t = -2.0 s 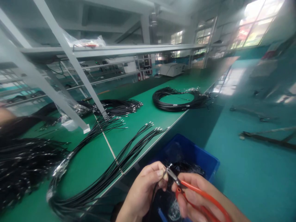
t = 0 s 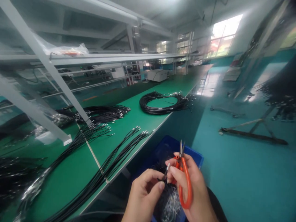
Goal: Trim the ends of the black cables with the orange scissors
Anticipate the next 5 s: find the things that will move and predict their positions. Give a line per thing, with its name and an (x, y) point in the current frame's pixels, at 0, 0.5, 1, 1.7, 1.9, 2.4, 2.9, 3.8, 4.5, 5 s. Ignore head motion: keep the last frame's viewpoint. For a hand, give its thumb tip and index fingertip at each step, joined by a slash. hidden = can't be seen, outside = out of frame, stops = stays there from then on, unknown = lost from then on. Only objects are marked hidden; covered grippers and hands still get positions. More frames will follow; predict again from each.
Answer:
orange-handled scissors: (183, 175) (179, 177) (175, 180) (174, 178) (173, 177) (173, 181) (165, 179) (164, 190) (167, 187) (166, 188)
black cable: (164, 177) (163, 177) (159, 175) (157, 174) (155, 173) (157, 173) (156, 174) (150, 168) (152, 166) (154, 168)
left hand: (166, 182)/(167, 181) (165, 178)/(164, 180) (158, 169)/(160, 176) (150, 174)/(157, 172) (153, 176)/(156, 173) (158, 176)/(156, 181) (159, 177)/(158, 182) (151, 170)/(152, 171) (153, 169)/(155, 169) (154, 169)/(156, 171)
right hand: (171, 165)/(176, 155) (168, 166)/(171, 160) (163, 169)/(166, 163) (163, 167)/(164, 162) (163, 167)/(164, 163) (164, 170)/(169, 159) (165, 175)/(162, 167) (150, 193)/(154, 190) (153, 187)/(158, 188) (152, 188)/(157, 189)

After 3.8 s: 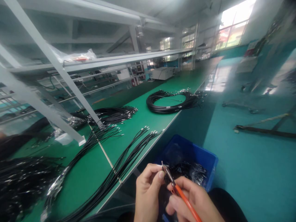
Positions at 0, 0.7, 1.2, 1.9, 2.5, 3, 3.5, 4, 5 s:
orange-handled scissors: (180, 194) (183, 190) (182, 191) (198, 182) (195, 181) (192, 193) (191, 190) (203, 179) (208, 180)
black cable: (163, 170) (165, 167) (167, 169) (174, 173) (171, 172) (166, 171) (167, 172) hidden hidden
left hand: (165, 171)/(166, 172) (166, 170)/(168, 170) (167, 171)/(170, 173) (172, 175)/(175, 178) (169, 175)/(172, 180) (167, 173)/(167, 177) (166, 174)/(166, 179) (146, 170)/(149, 171) (181, 176)/(184, 180)
right hand: (165, 196)/(169, 193) (168, 190)/(172, 190) (168, 190)/(172, 191) (182, 175)/(187, 166) (178, 180)/(183, 165) (184, 192)/(178, 192) (179, 198)/(178, 194) (190, 182)/(189, 175) (192, 166)/(196, 156)

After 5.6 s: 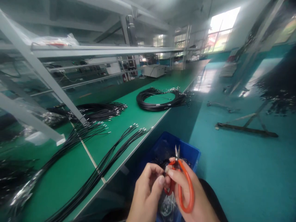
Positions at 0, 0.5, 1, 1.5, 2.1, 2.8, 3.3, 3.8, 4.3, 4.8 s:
orange-handled scissors: (182, 179) (177, 181) (175, 177) (176, 175) (177, 180) (177, 183) (164, 183) (164, 188) stops
black cable: (164, 174) (159, 175) (159, 171) (156, 172) (158, 173) (158, 173) (154, 171) (150, 167) stops
left hand: (166, 175)/(166, 177) (158, 171)/(158, 176) (151, 174)/(159, 169) (158, 175)/(159, 181) (160, 175)/(157, 181) (160, 176)/(159, 180) (156, 172)/(155, 179) (150, 170)/(151, 170) (152, 169)/(153, 169) (152, 169)/(153, 171)
right hand: (170, 166)/(172, 161) (164, 172)/(167, 163) (164, 166)/(165, 161) (163, 163)/(166, 157) (164, 167)/(171, 158) (165, 171)/(170, 160) (166, 176)/(163, 169) (150, 191)/(154, 189) (152, 189)/(157, 187) (153, 191)/(156, 189)

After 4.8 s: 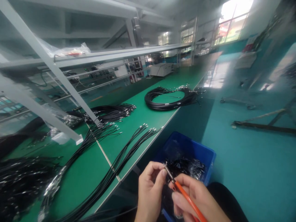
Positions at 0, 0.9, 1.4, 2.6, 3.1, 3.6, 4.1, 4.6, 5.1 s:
orange-handled scissors: (181, 191) (185, 193) hidden (190, 194) (189, 197) (195, 180) (202, 174) (210, 178) (198, 183)
black cable: hidden hidden hidden hidden hidden hidden (182, 150) (187, 175) (181, 173)
left hand: (166, 170)/(167, 171) (165, 171)/(169, 171) (166, 171)/(169, 173) (166, 173)/(167, 179) (167, 174)/(169, 179) (121, 163)/(123, 166) (172, 153)/(176, 150) (188, 177)/(188, 184) (185, 174)/(181, 177)
right hand: (169, 192)/(171, 190) (173, 198)/(176, 194) unknown

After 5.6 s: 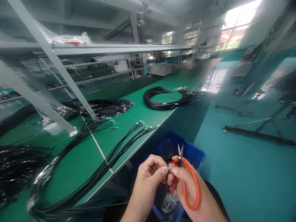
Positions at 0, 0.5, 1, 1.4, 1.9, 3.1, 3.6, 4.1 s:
orange-handled scissors: (186, 177) (183, 175) (176, 178) (174, 177) hidden (173, 182) (183, 174) (183, 178)
black cable: (168, 170) (162, 167) (165, 168) (164, 167) (156, 162) (160, 161) (166, 164) (166, 167)
left hand: (167, 167)/(165, 170) (162, 170)/(165, 167) (168, 172)/(165, 178) (166, 172)/(164, 176) (157, 164)/(157, 165) (160, 164)/(162, 165) (164, 168)/(167, 170) (164, 169)/(165, 174)
right hand: (173, 166)/(174, 160) (171, 163)/(171, 160) (171, 167)/(173, 160) (173, 171)/(170, 165) unknown

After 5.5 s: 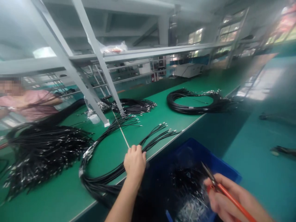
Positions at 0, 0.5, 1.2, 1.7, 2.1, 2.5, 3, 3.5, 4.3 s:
orange-handled scissors: (224, 192) (225, 186) (244, 194) (230, 188) (222, 190) (220, 187) (217, 185) (212, 189) (202, 197)
black cable: hidden (151, 143) (209, 179) (205, 178) (202, 177) (196, 174) (192, 172) (195, 172) (182, 163)
left hand: (146, 153)/(148, 153) (153, 145)/(152, 143) (208, 182)/(211, 187) (208, 181)/(207, 184) (204, 174)/(203, 181) (196, 171)/(194, 175) (189, 174)/(193, 172) (198, 178)/(194, 181) (184, 166)/(184, 167)
right hand: (210, 188)/(206, 185) (205, 175)/(206, 170) (222, 174)/(228, 167) (213, 171)/(214, 165) (205, 174)/(207, 168) (204, 172)/(205, 165) (202, 169)/(203, 165) (200, 173)/(205, 164) (190, 200)/(190, 189)

